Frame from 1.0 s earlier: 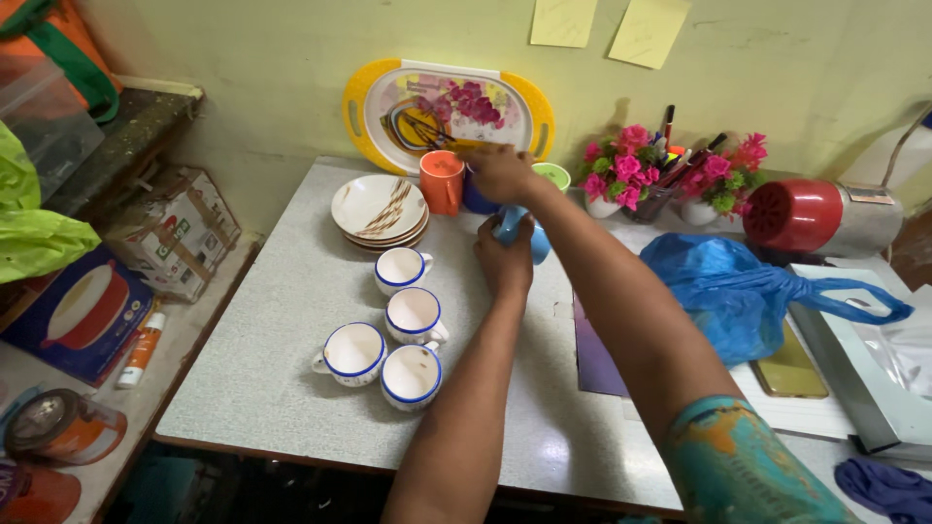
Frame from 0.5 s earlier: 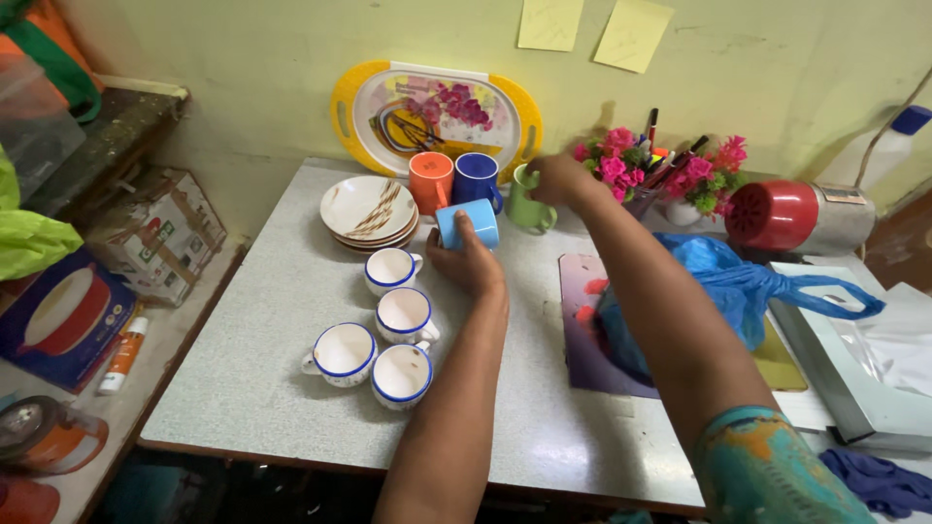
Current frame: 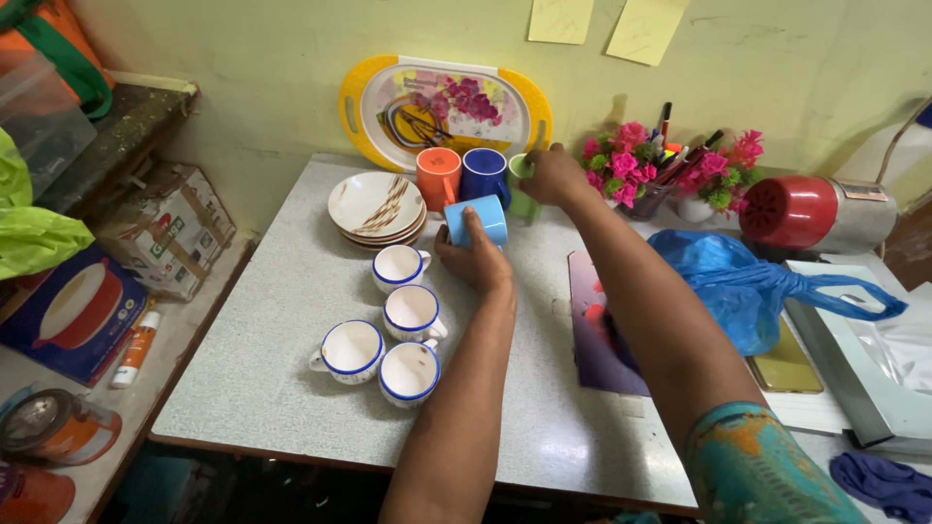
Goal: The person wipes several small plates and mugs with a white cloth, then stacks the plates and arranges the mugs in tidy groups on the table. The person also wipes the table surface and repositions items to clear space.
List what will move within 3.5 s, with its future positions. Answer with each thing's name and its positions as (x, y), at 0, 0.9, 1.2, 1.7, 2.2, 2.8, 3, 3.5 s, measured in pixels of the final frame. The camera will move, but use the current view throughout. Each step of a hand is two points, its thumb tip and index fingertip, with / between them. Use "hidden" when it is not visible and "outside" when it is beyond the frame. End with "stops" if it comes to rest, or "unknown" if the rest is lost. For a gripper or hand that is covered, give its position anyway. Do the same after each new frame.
light blue mug: (476, 223) (467, 220) (468, 220) (469, 221) (496, 217) (555, 219) (570, 218) (558, 213)
left hand: (468, 208)/(443, 227) (459, 208)/(434, 227) (461, 207)/(435, 228) (461, 208)/(436, 227) (517, 210)/(455, 208) (576, 240)/(528, 192) (578, 250)/(542, 192) (545, 247)/(518, 205)
right hand: (518, 186)/(527, 162) (476, 190)/(484, 146) (489, 193)/(507, 143) (508, 192)/(527, 154) (496, 206)/(507, 187) (543, 240)/(564, 183) (556, 245)/(570, 186) (562, 227)/(560, 177)

